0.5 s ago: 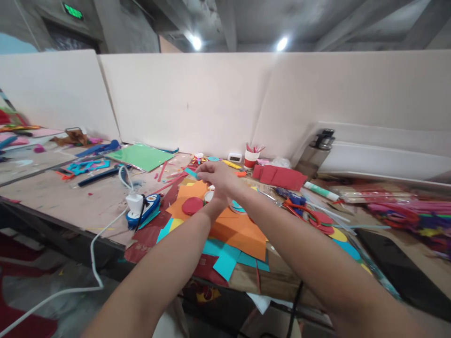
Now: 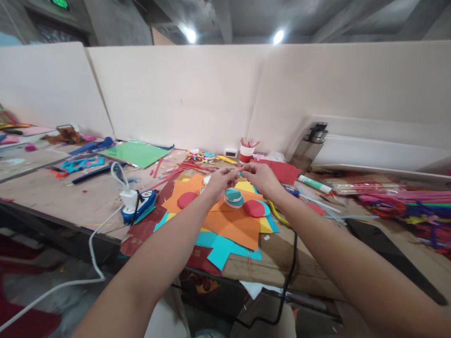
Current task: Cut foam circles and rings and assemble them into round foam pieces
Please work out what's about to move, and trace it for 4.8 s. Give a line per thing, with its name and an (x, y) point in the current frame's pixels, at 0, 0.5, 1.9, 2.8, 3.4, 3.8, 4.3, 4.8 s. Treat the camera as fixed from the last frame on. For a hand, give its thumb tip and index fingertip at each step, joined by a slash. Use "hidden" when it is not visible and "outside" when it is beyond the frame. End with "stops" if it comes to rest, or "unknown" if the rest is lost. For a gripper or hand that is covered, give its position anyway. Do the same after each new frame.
red foam circle: (254, 208) (254, 208) (254, 208) (254, 208) (252, 208) (251, 207) (252, 206) (249, 190)
small teal foam strip: hidden hidden (219, 171) (246, 188) (244, 215) (243, 224) stops
small teal foam strip: (239, 169) hidden hidden hidden hidden hidden (229, 216) (229, 216)
right hand: (242, 173)/(239, 173) (169, 198)/(168, 200) (228, 180)/(228, 179) (253, 183)/(253, 183) (242, 206)/(241, 207) (252, 212)/(252, 201) (254, 207)/(249, 202) (252, 183)/(251, 185)

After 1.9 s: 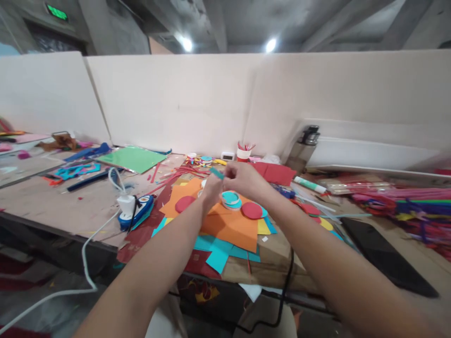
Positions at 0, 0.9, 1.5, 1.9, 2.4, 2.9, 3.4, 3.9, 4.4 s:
red foam circle: (252, 210) (252, 210) (250, 209) (249, 209) (250, 208) (247, 192) (223, 175) (221, 176) (218, 176)
small teal foam strip: (217, 174) (245, 190) (243, 217) (243, 226) stops
right hand: (226, 182)/(226, 181) (250, 185)/(251, 185) (240, 208)/(239, 208) (251, 214)/(250, 203) (252, 208)/(247, 204) (250, 184)/(249, 187) (236, 198)/(236, 188) (238, 201)/(235, 201) (238, 203)/(235, 203)

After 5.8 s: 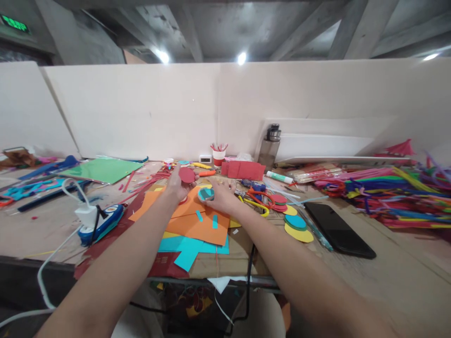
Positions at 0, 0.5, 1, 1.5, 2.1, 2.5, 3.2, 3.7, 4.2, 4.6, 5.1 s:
red foam circle: (187, 175) (195, 181) (190, 176) (188, 175) (182, 174) (171, 174) (189, 180) (189, 178) (191, 176) (196, 181) (190, 174)
left hand: (179, 162)/(194, 167) (189, 168)/(201, 174) (184, 164)/(197, 170) (180, 162)/(192, 168) (174, 161)/(186, 164) (169, 163)/(178, 164) (188, 166)/(195, 170) (191, 170)/(194, 168) (196, 170)/(196, 169) (202, 176)/(203, 175) (193, 170)/(195, 167)
right hand: (201, 202)/(206, 180) (205, 195)/(202, 186) (213, 187)/(214, 175) (210, 193)/(210, 180) (210, 195)/(209, 187) (202, 195)/(195, 196) (209, 195)/(205, 194) (212, 207)/(203, 203) (220, 224)/(215, 223) (221, 224)/(215, 221) (222, 224)/(219, 224)

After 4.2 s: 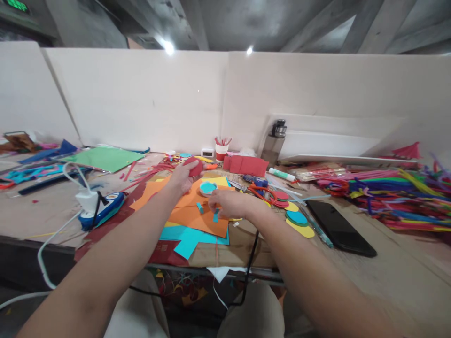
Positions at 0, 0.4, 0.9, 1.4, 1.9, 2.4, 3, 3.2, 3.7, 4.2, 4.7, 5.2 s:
red foam circle: (193, 167) (198, 172) (193, 165) (195, 170) (196, 170) (196, 170) (208, 173) (208, 174) (204, 170) (206, 173) (202, 172) (211, 174)
small teal foam strip: (216, 217) (216, 218) (214, 218) (214, 219) (215, 217) (217, 196) (219, 173) (219, 174) (225, 167) (221, 170) (218, 179) (219, 175)
left hand: (199, 161)/(199, 160) (204, 167)/(205, 167) (196, 161)/(198, 159) (198, 164)/(199, 163) (199, 165)/(200, 164) (199, 167)/(200, 164) (218, 172)/(216, 171) (218, 173)/(216, 172) (207, 166)/(208, 164) (211, 170)/(209, 168) (204, 167)/(203, 166) (213, 174)/(215, 170)
right hand: (221, 216)/(215, 215) (222, 216)/(215, 213) (223, 216)/(219, 216) (223, 216)/(219, 216) (226, 216)/(222, 214) (219, 188)/(216, 191) (220, 176)/(222, 181) (219, 177)/(221, 181) (226, 170)/(227, 173) (223, 172)/(223, 176) (219, 180)/(220, 185) (219, 176)/(222, 177)

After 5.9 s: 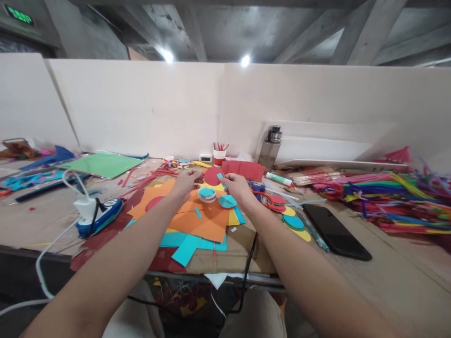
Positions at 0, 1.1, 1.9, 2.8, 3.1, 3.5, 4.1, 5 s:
red foam circle: (213, 177) (212, 178) (210, 179) (209, 180) (211, 180) (211, 179) (208, 180) (212, 189)
left hand: (204, 170)/(203, 175) (207, 169)/(209, 174) (216, 179)/(216, 178) (216, 178)/(216, 178) (215, 178)/(216, 176) (215, 180)/(216, 174) (213, 178)/(211, 177) (220, 185)/(218, 184)

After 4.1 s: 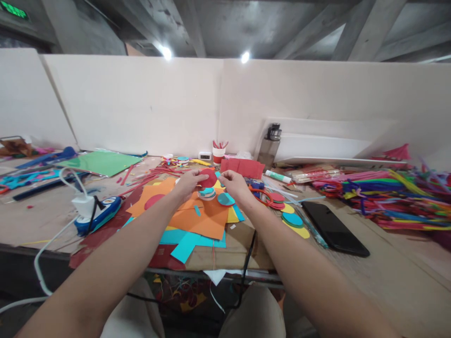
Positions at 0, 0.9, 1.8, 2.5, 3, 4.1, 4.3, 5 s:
red foam circle: (207, 177) (212, 187) (207, 178) (212, 183) (222, 183) (212, 176) (213, 178) (209, 177)
small teal foam strip: (218, 175) (219, 175) (201, 168) (205, 172) (202, 170) (200, 174) (201, 176) (197, 173)
left hand: (212, 175)/(210, 175) (219, 183)/(217, 182) (206, 172)/(206, 170) (213, 177)/(211, 174) (209, 176)/(207, 174) (214, 175)/(207, 179) (214, 176)/(208, 179) (208, 174)/(210, 172)
right hand: (218, 176)/(221, 180) (218, 179)/(218, 178) (251, 203)/(252, 194) (235, 185)/(235, 190) (228, 181)/(231, 184) (249, 191)/(253, 189) (252, 187)/(255, 185) unknown

